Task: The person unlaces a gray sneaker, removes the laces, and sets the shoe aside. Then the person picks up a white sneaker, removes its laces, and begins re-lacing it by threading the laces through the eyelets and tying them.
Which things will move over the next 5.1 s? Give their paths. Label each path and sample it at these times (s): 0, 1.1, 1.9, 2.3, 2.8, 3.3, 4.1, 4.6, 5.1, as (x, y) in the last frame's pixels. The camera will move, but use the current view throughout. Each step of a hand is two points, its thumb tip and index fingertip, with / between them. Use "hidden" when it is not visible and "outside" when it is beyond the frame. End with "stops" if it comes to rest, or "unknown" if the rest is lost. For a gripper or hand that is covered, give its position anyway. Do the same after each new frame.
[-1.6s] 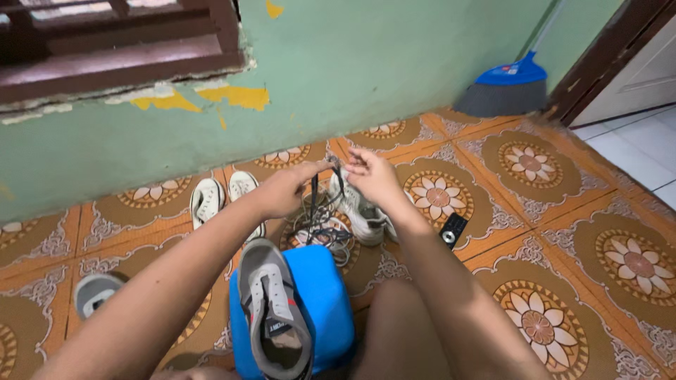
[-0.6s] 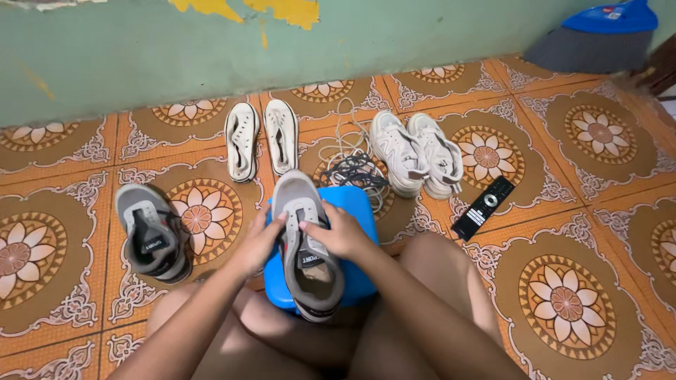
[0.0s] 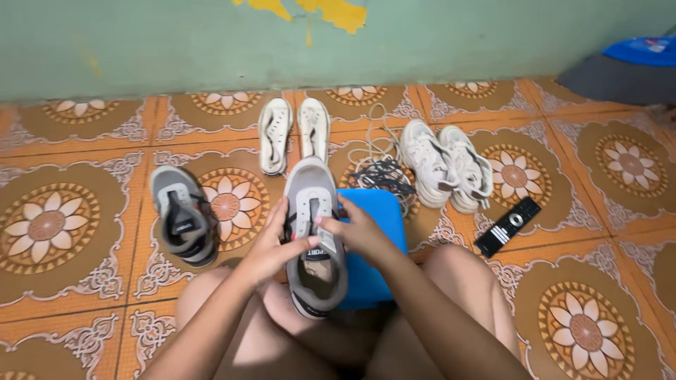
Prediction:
gray sneaker: (314, 237) (121, 250) (135, 233) stops
chunky white sneaker: (427, 161) (427, 161) (427, 161) (427, 161) (427, 161) (427, 161) (427, 161) (431, 164) (423, 149)
left hand: (313, 241)/(283, 198) (66, 264)/(72, 264) (108, 244)/(88, 231) (113, 246)/(108, 238) (232, 216)/(228, 203) (342, 190)/(340, 175) (446, 191)/(452, 165) (439, 194)/(441, 165) (414, 165)/(405, 148)
right hand: (319, 220)/(329, 197) (112, 244)/(117, 217) (165, 242)/(159, 222) (172, 230)/(166, 211) (265, 215)/(264, 192) (365, 189)/(368, 170) (465, 193)/(481, 170) (462, 187)/(472, 175) (448, 179)/(465, 173)

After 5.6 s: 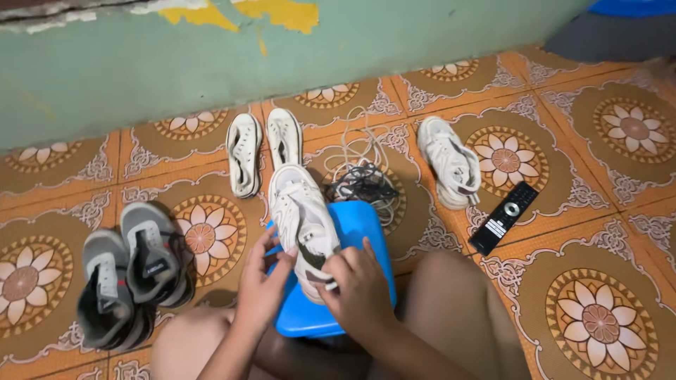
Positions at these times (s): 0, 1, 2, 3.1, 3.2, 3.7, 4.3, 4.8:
chunky white sneaker: (304, 227) (299, 236) (301, 182) (301, 182) (301, 182) (293, 233) (294, 229) (294, 239)
beige shoelace: (356, 151) (356, 151) (356, 151) (383, 127) (392, 113) (363, 128) (340, 177) (332, 193)
left hand: (291, 253)/(277, 228) (312, 216)/(300, 181) (365, 166)/(364, 133) (352, 167)/(357, 140) (348, 167)/(352, 140) (301, 205)/(293, 174) (292, 237)/(287, 211) (293, 245)/(288, 220)
right hand: (317, 288)/(327, 272) (349, 208)/(358, 195) (389, 165)/(386, 158) (410, 120)/(410, 119) (424, 91)/(425, 87) (382, 111)/(373, 99) (318, 211)/(321, 205) (309, 215)/(314, 213)

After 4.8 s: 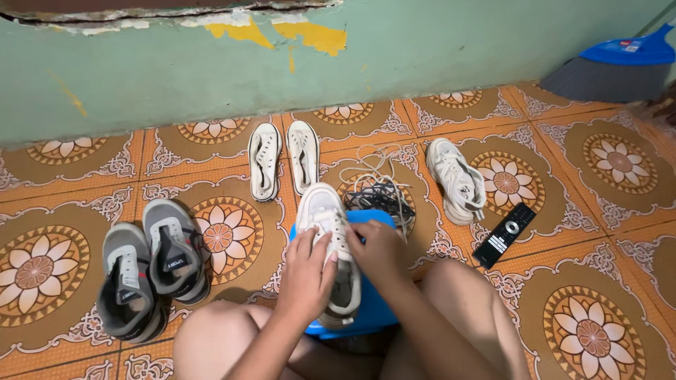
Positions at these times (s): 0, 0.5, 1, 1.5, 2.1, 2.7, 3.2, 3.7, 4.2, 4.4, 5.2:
beige shoelace: (359, 211) (361, 213) (358, 215) (345, 218) (340, 213) (340, 190) (335, 189) (328, 194) (318, 209) (315, 205) (280, 197)
left hand: (334, 256)/(328, 233) (334, 258)/(328, 234) (334, 257)/(327, 234) (334, 258)/(328, 235) (334, 258)/(327, 236) (333, 259)/(328, 238) (311, 238)/(310, 225) (316, 223)/(309, 213) (316, 222)/(313, 212) (319, 216)/(311, 211) (240, 186)/(235, 193)
right hand: (348, 230)/(351, 228) (348, 232)/(351, 233) (346, 233)/(350, 234) (343, 227)/(347, 224) (332, 215)/(340, 213) (334, 159)/(333, 164) (324, 181)/(321, 175) (335, 206)/(328, 209) (330, 208)/(316, 189) (328, 212)/(319, 194) (325, 216)/(319, 195)

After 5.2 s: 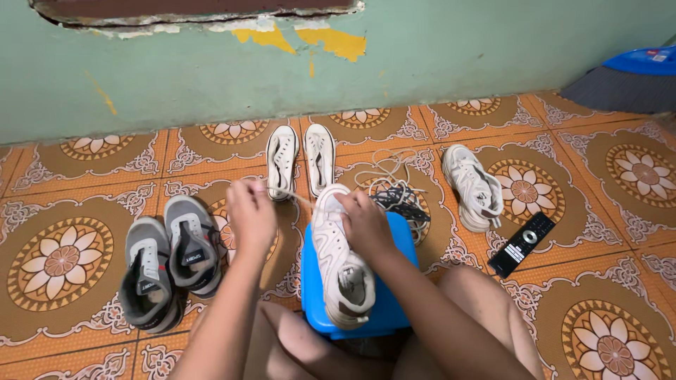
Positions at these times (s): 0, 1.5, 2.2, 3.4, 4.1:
beige shoelace: (296, 197) (319, 205) (319, 206) (322, 221) (309, 247)
left hand: (260, 184)/(254, 190) (324, 226)/(314, 219) (318, 224)/(314, 218) (321, 224)/(315, 224) (293, 255)/(283, 260)
right hand: (341, 215)/(335, 195) (332, 208)/(329, 208) (331, 209)/(329, 207) (336, 223)/(322, 201) (346, 229)/(347, 204)

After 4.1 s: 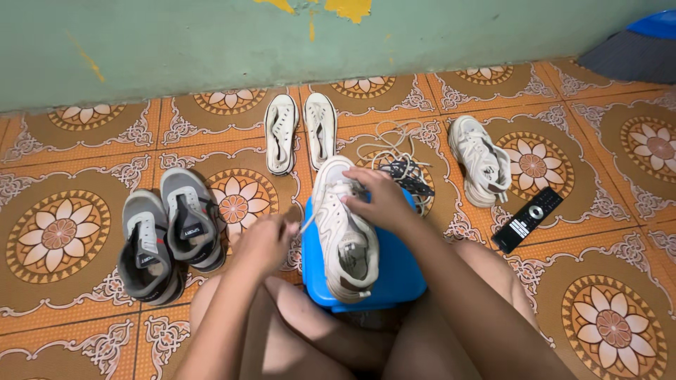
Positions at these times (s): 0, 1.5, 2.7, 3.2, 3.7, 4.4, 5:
beige shoelace: (308, 220) (321, 194) (353, 183) (383, 156) (351, 198) (318, 198) (277, 189)
left hand: (292, 228)/(282, 233) (317, 201)/(306, 194) (335, 191)/(313, 181) (327, 196)/(309, 208) (323, 194)/(305, 194) (306, 204)/(297, 206) (254, 180)/(260, 190)
right hand: (347, 202)/(347, 176) (348, 200)/(352, 172) (364, 181)/(377, 185) (392, 118)/(399, 115) (347, 192)/(354, 181) (333, 212)/(348, 184) (336, 213)/(351, 183)

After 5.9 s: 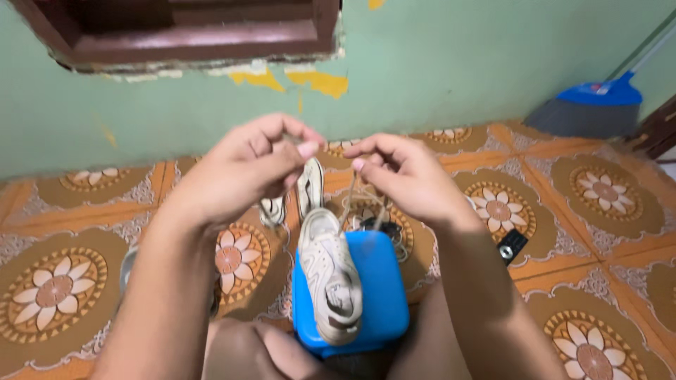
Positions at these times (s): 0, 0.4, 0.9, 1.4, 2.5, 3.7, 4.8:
beige shoelace: (349, 195) (350, 135) (347, 109) (351, 128) (320, 244) (342, 249) (311, 248)
left hand: (309, 149)/(318, 146) (346, 80)/(364, 53) (346, 8)/(337, 11) (309, 8)/(307, 25) (303, 252)/(294, 252) (326, 262)/(300, 254) (302, 259)/(302, 258)
right hand: (358, 168)/(347, 158) (402, 59)/(380, 50) (388, 7)/(381, 5) (370, 29)/(373, 32) (327, 269)/(342, 250) (340, 235)/(338, 226) (321, 257)/(326, 256)

